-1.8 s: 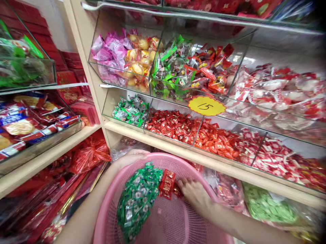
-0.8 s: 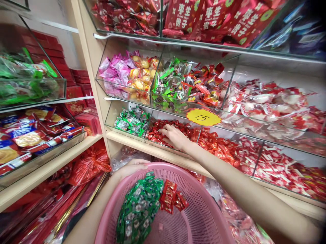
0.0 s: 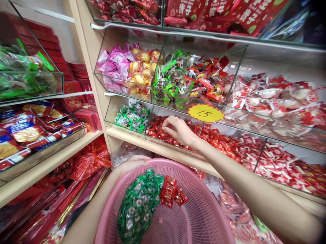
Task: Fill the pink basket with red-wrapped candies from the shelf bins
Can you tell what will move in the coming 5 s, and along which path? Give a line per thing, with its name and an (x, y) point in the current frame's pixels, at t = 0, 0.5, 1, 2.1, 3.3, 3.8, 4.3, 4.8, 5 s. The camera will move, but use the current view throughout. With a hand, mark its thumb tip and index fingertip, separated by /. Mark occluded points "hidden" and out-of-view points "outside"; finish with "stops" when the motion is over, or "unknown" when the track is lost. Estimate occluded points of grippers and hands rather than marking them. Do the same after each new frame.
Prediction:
red-wrapped candy: (166, 132) (170, 170) (172, 180) (178, 183) (180, 186) stops
right hand: (164, 128)/(164, 130) (173, 165)/(173, 168) (171, 175)/(174, 177) (181, 173)/(178, 173) (174, 134)/(170, 129) (169, 141)/(169, 136) (171, 139)/(173, 138) stops

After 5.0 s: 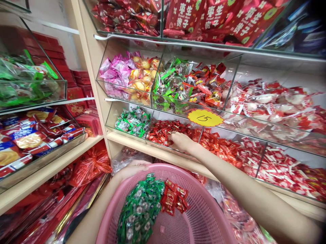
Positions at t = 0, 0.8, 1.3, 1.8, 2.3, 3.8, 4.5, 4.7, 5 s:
pink plastic basket: (165, 209) (165, 208) (165, 207) (165, 207) (164, 207) (167, 218) (166, 221) stops
handful of red-wrapped candies: hidden hidden hidden hidden (170, 132) (185, 206) (165, 216) (164, 215) (163, 214)
right hand: (172, 146)/(172, 144) (175, 133)/(176, 130) (180, 130)/(174, 129) (176, 134)/(174, 130) (168, 137)/(172, 133) (190, 217)/(186, 208) (168, 229)/(165, 219) unknown

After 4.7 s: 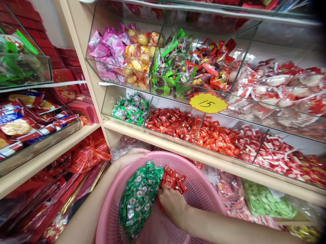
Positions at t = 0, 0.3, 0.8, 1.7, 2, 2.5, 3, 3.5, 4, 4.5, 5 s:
handful of red-wrapped candies: (162, 197) (161, 196) (161, 195) (168, 197) (168, 197) (166, 198) (167, 198) (170, 198) stops

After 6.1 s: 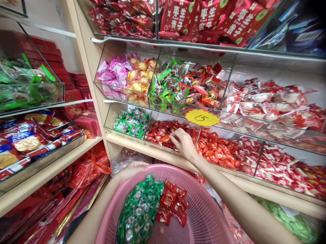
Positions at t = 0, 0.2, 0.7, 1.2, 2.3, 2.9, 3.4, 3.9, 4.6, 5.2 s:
pink plastic basket: (164, 209) (164, 209) (166, 208) (163, 201) (162, 197) (162, 196) (162, 197) (163, 197) (163, 198) (164, 207)
orange-red wrapped candy: (166, 139) (185, 155) hidden hidden hidden hidden hidden hidden hidden hidden
right hand: (172, 137)/(170, 139) (194, 154)/(192, 155) (238, 154)/(245, 147) (162, 137)/(161, 128) (162, 133)/(163, 127) (159, 130)/(160, 126) (158, 130)/(160, 128) (159, 130)/(159, 125) (155, 137)/(154, 131) (158, 136)/(155, 127)

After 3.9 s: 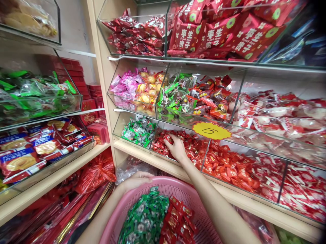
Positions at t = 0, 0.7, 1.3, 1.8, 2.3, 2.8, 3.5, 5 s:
pink plastic basket: (167, 215) (168, 216) (169, 227) (170, 233) (170, 235) (170, 239) stops
red-wrapped candy: hidden hidden (165, 144) (179, 149) (178, 184) (190, 223) (189, 225) (187, 229)
right hand: (165, 140)/(166, 134) (162, 147)/(160, 140) (164, 146)/(162, 137) (176, 152)/(173, 145) (179, 189)/(173, 177) (196, 232)/(188, 221) (191, 232)/(185, 219) (175, 205)/(173, 192)

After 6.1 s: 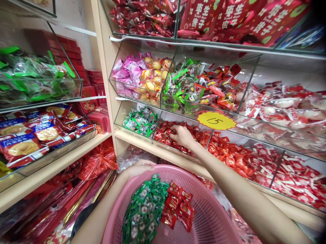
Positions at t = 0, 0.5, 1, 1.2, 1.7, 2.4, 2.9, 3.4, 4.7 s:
red-wrapped candy: hidden hidden hidden hidden hidden (175, 138) (181, 142) (176, 184) (176, 183)
right hand: (172, 135)/(171, 130) (185, 137)/(178, 134) (183, 142)/(178, 137) (182, 142)/(178, 137) (175, 144)/(177, 138) (176, 143)/(177, 141) (176, 148)/(179, 148) (177, 187)/(174, 179) (182, 184)/(178, 179)

